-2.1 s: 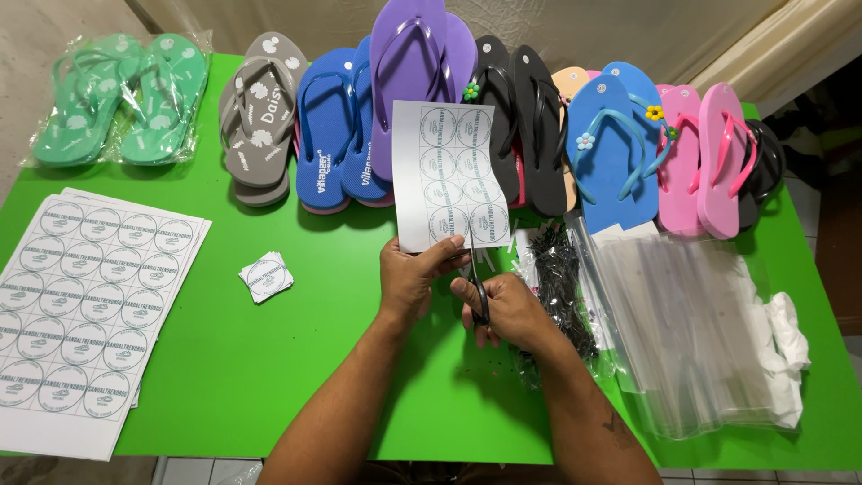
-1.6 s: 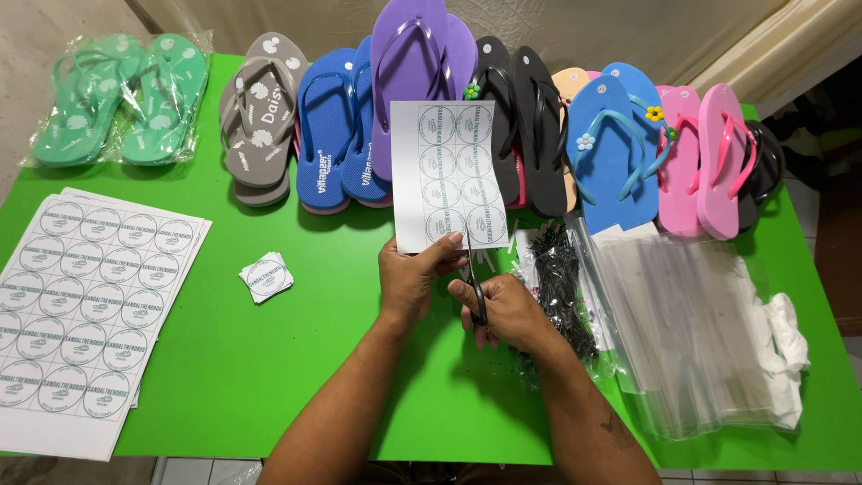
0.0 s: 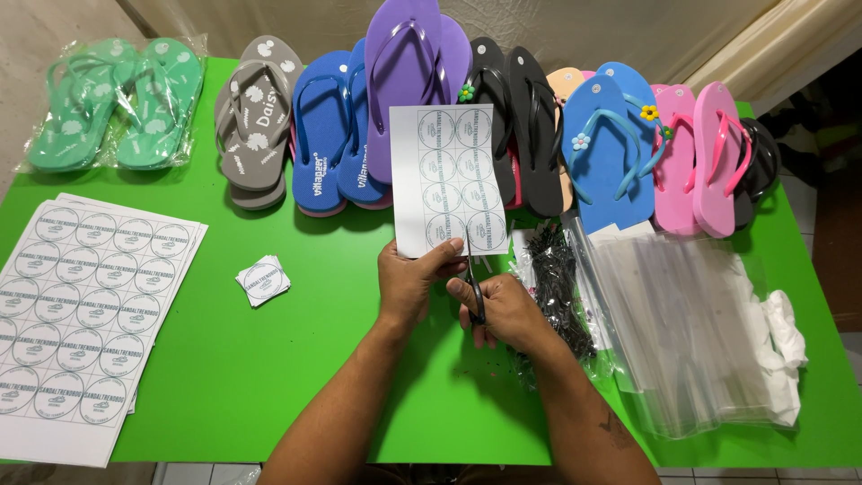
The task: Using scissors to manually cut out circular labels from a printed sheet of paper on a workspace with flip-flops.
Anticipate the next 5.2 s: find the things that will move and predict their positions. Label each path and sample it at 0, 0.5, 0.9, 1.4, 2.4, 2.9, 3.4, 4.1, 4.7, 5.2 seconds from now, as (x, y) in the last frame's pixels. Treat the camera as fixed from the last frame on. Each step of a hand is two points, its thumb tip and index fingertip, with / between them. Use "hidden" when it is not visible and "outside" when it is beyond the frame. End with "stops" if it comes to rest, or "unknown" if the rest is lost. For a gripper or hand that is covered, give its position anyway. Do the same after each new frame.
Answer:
white sheet of circular labels: (447, 179) (453, 185) (453, 186) (454, 186) (422, 203) (426, 206) (426, 206) (429, 205) (435, 213) (436, 212)
left hand: (464, 238)/(446, 237) (471, 243)/(452, 242) (474, 243)/(455, 244) (472, 242)/(453, 243) (452, 245)/(432, 231) (451, 250)/(436, 233) (452, 251)/(437, 232) (452, 251)/(437, 232) (457, 257)/(442, 238) (458, 255)/(443, 238)
right hand: (447, 279)/(463, 326) (453, 273)/(463, 322) (452, 270)/(462, 321) (451, 272)/(464, 323) (439, 297)/(465, 338) (439, 292)/(461, 337) (441, 292)/(465, 336) stops

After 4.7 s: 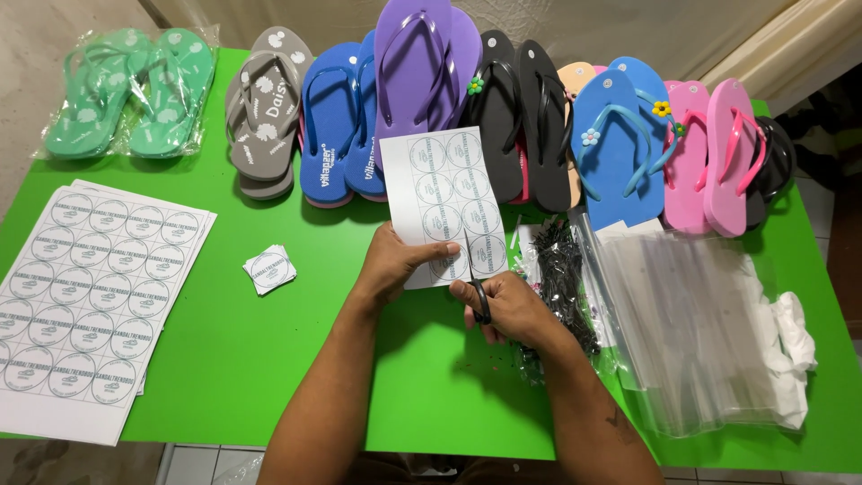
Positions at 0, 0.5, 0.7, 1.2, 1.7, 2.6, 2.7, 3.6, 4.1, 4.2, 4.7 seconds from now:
white sheet of circular labels: (442, 206) (443, 206) (443, 207) (442, 206) (448, 212) (447, 212) (447, 211) (452, 216) (452, 217) (448, 221) (431, 220)
left hand: (462, 250)/(448, 231) (464, 249)/(449, 232) (465, 250)/(450, 232) (464, 248)/(449, 232) (468, 255)/(454, 235) (467, 254)/(452, 235) (467, 255)/(451, 235) (469, 259)/(454, 239) (466, 255)/(451, 235) (448, 216)/(440, 216) (456, 231)/(432, 220)

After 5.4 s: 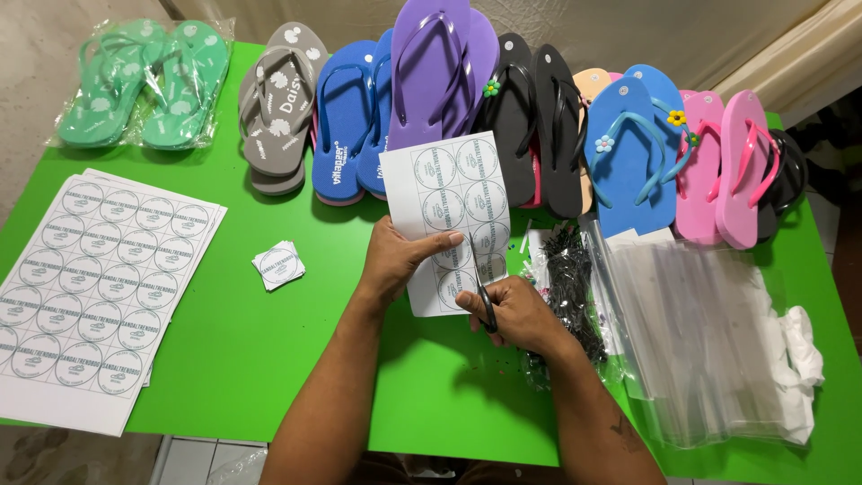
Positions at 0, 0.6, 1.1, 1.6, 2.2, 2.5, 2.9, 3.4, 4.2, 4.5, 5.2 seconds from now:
white sheet of circular labels: (446, 225) (447, 228) (454, 232) (455, 234) (453, 233) (453, 231) (452, 232) (457, 237) stops

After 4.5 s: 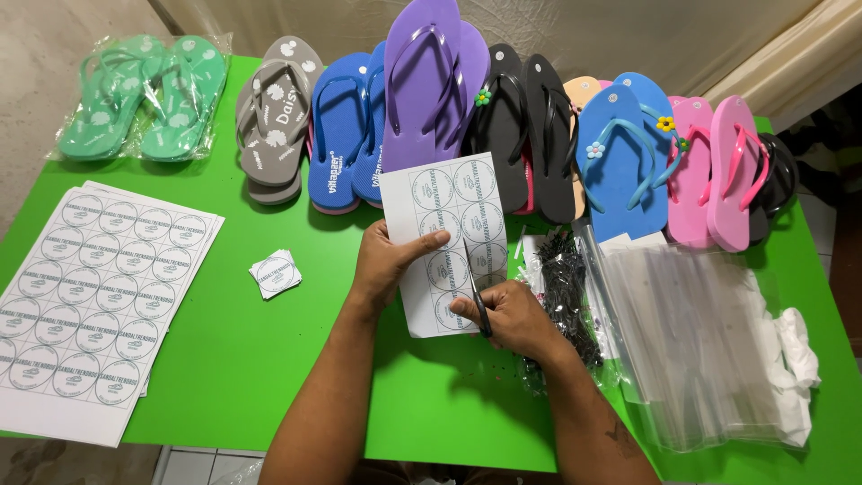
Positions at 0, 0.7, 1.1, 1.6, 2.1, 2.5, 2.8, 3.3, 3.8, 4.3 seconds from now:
white sheet of circular labels: (446, 245) (447, 248) (446, 248) (450, 253) (451, 253) (451, 252) (451, 252) (445, 257) (452, 265) (452, 263)
left hand: (456, 236)/(439, 229) (467, 245)/(449, 233) (468, 244)/(451, 232) (472, 250)/(455, 236) (471, 252)/(454, 237) (472, 252)/(455, 236) (471, 250)/(456, 236) (466, 240)/(444, 231) (472, 250)/(453, 236) (471, 248)/(453, 235)

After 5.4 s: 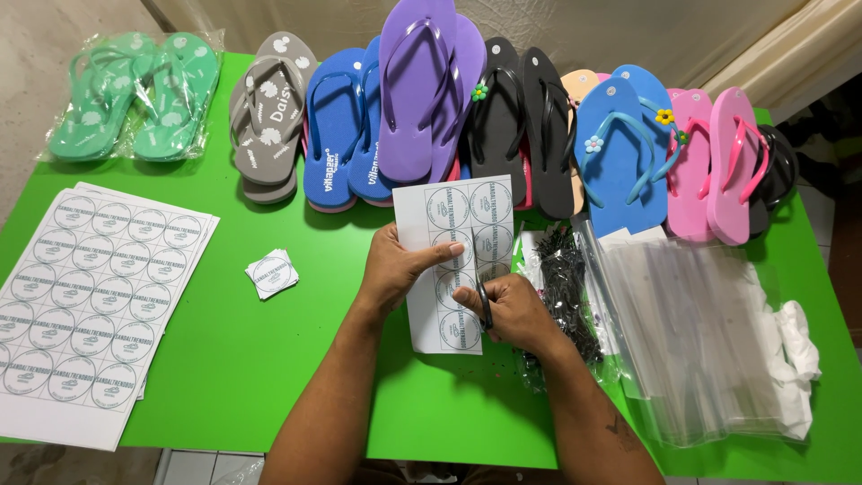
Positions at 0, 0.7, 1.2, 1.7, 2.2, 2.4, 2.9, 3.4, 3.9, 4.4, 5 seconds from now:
white sheet of circular labels: (453, 264) (449, 269) (444, 276) (446, 276) (451, 278) (453, 279) (452, 279) (456, 283) (457, 288) (460, 287) (465, 293)
left hand: (472, 250)/(453, 235) (460, 236)/(445, 227) (465, 243)/(446, 228) (465, 244)/(446, 228) (469, 248)/(452, 233) (469, 249)/(452, 234) (468, 248)/(451, 233) (473, 252)/(455, 234) (476, 255)/(459, 239) stops

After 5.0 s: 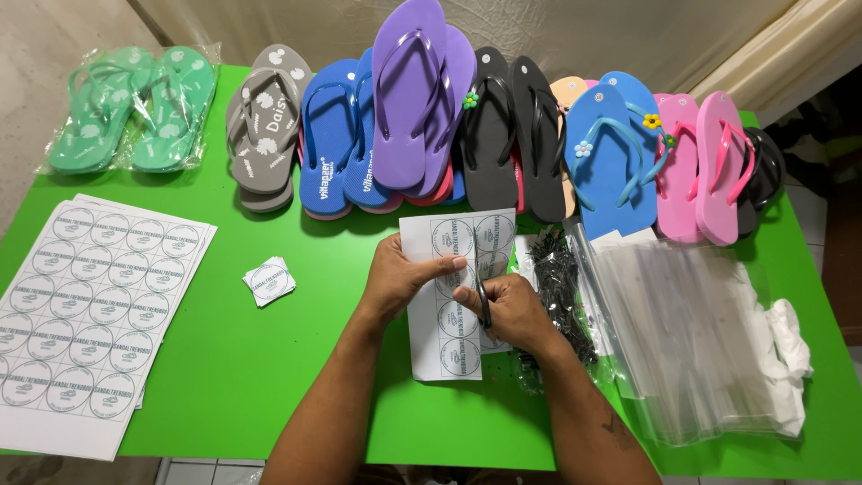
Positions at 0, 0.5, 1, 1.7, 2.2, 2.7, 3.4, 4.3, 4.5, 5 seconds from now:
black-handled scissors: (481, 287) (482, 286) (483, 284) (485, 282) (486, 279) (527, 256) (501, 240) (530, 252) (524, 255) (503, 270)
white sheet of circular labels: (454, 295) (454, 294) (456, 297) (453, 301) (446, 304) (438, 325) stops
narrow strip of four labels: hidden hidden hidden hidden (499, 264) (480, 284) (483, 287) (437, 237) (422, 241) (406, 233)
left hand: (472, 262)/(455, 249) (472, 262)/(455, 249) (475, 265)/(458, 252) (476, 268)/(458, 256) (475, 269)/(459, 257) (424, 228)/(384, 189) (461, 262)/(458, 255) (455, 242)/(456, 270) (463, 246)/(458, 269) (459, 245)/(455, 240)
right hand: (452, 289)/(485, 329) (454, 287)/(488, 327) (455, 285)/(486, 325) (458, 282)/(487, 324) (459, 279)/(487, 321) (492, 254)/(482, 264) (476, 245)/(511, 232) (499, 243)/(524, 237) (492, 245)/(518, 238) (476, 271)/(464, 265)

